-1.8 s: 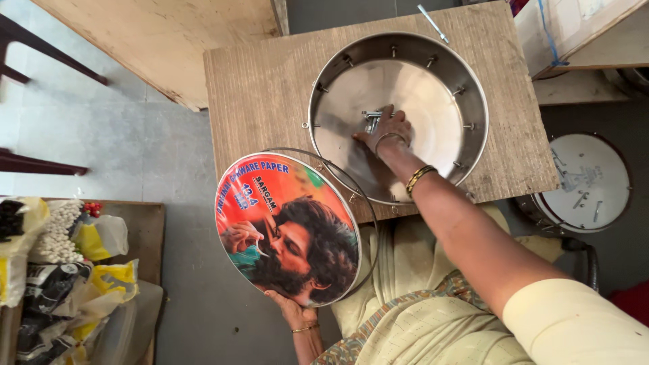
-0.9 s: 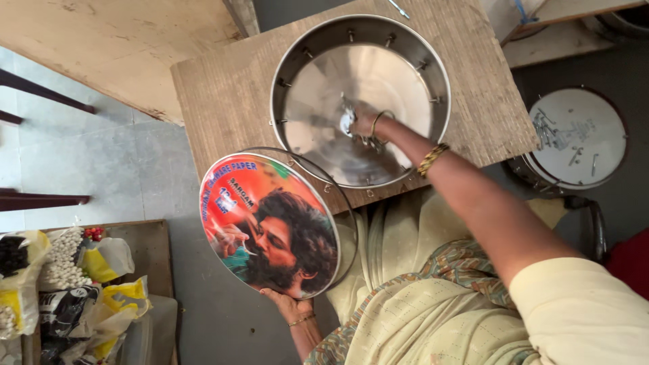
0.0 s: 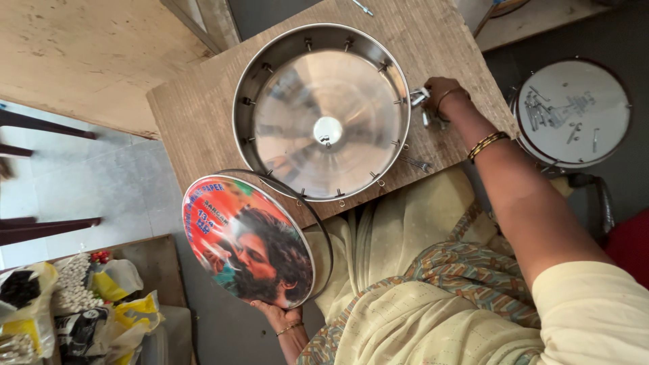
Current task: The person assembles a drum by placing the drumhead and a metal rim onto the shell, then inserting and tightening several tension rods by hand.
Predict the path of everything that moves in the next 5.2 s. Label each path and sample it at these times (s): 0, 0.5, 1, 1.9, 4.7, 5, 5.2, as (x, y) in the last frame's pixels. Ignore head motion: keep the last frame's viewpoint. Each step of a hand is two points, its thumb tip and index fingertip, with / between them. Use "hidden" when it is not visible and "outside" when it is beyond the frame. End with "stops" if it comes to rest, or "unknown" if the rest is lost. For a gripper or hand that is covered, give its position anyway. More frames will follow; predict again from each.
printed red drumhead: (248, 241) (254, 242) (256, 244) (225, 254) (314, 99) stops
dark metal drum rim: (266, 236) (274, 235) (280, 237) (262, 232) (609, 49) (570, 44) (504, 52)
left hand: (246, 303)/(263, 278) (251, 305)/(269, 280) (255, 309)/(263, 287) (243, 317)/(252, 289) (270, 159)/(248, 166) (273, 162)/(245, 160) (275, 168)/(249, 164)
right hand: (425, 107)/(428, 92) (339, 114)/(331, 108) (339, 161)/(334, 158) (437, 111)/(442, 104) outside outside outside

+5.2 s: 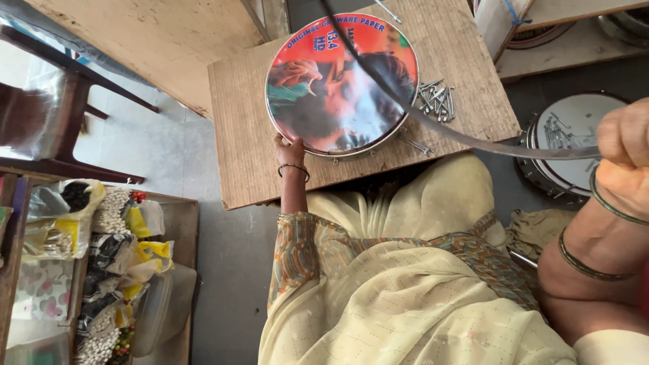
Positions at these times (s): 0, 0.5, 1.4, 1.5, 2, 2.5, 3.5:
dark metal drum rim: (477, 15) (352, 37) (340, 85) (340, 84) (342, 83) (341, 90) (344, 89)
left hand: (299, 138)/(279, 133) (240, 135)/(249, 110) (273, 122)/(268, 117) (272, 118)/(262, 111) (274, 119)/(259, 105) (274, 123)/(263, 113) (264, 97)/(265, 99)
right hand: (617, 172)/outside (498, 38)/(476, 31) (413, 61)/(414, 50) (415, 60)/(416, 45) (418, 60)/(416, 40) (416, 54)/(412, 44) (406, 36)/(404, 34)

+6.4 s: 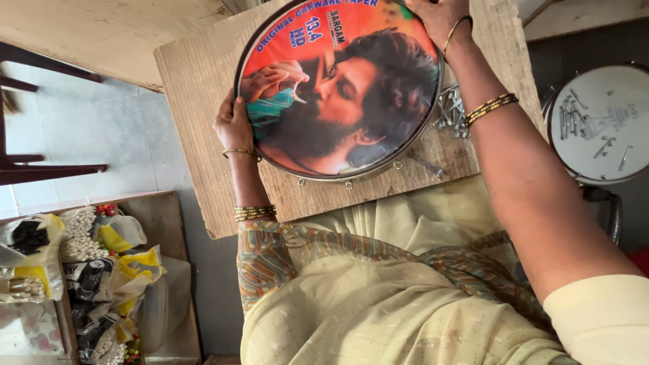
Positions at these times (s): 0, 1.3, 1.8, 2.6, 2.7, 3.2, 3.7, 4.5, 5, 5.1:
printed red drumhead: (339, 83) (345, 119) stops
dark metal drum rim: (339, 84) (345, 119) stops
silver tension rod with hook: hidden hidden (389, 240) (394, 217) (393, 217) (388, 215) (391, 224) (384, 216) stops
left hand: (239, 100)/(233, 90) (256, 168)/(242, 157) (387, 247)/(382, 234) (369, 234)/(365, 221) (369, 233)/(365, 220) (367, 236)/(364, 228) (391, 244)/(385, 230) (359, 217)/(351, 206) (367, 224)/(363, 215) (377, 228)/(372, 218)

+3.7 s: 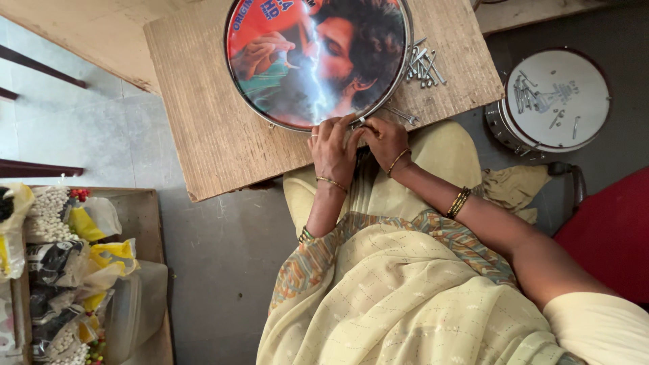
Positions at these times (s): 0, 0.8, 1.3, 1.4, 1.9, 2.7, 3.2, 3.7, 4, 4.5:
left hand: (358, 131)/(351, 116) (329, 113)/(321, 103) (337, 122)/(333, 115) (346, 123)/(341, 114) (359, 117)/(354, 110) (363, 120)/(357, 112) (361, 118)/(356, 111) (362, 115)/(356, 108) (366, 112)/(361, 105) (365, 111)/(360, 104)
right hand: (361, 128)/(366, 125) (375, 111)/(373, 117) (373, 102)/(373, 111) (373, 101)/(374, 111) (406, 116)/(405, 119) (429, 89)/(433, 86) (427, 94)/(431, 89) (374, 134)/(370, 134) (360, 137)/(356, 138) (360, 135)/(355, 134)

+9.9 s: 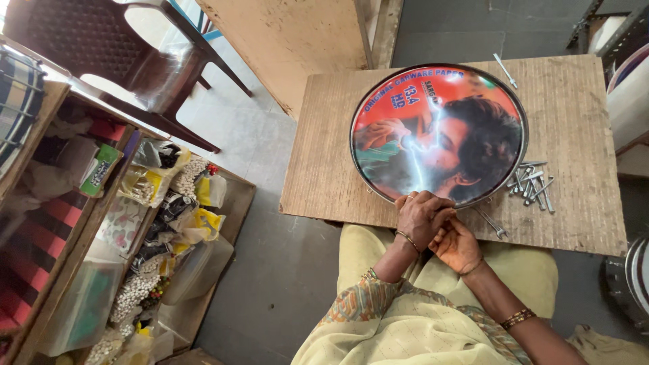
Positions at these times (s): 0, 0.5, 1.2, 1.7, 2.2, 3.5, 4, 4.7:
left hand: (452, 213)/(451, 205) (455, 216)/(452, 208) (465, 215)/(463, 208) (464, 211)/(462, 204) (462, 211)/(462, 203) (466, 205)/(464, 199) (468, 205)/(465, 199) (470, 201)/(467, 193)
right hand: (453, 217)/(447, 221) (456, 220)/(450, 219) (464, 218)/(451, 213) (462, 210)/(457, 215) (464, 208)/(458, 213) (463, 204)/(456, 209) (463, 208)/(460, 212) (468, 213)/(488, 206)

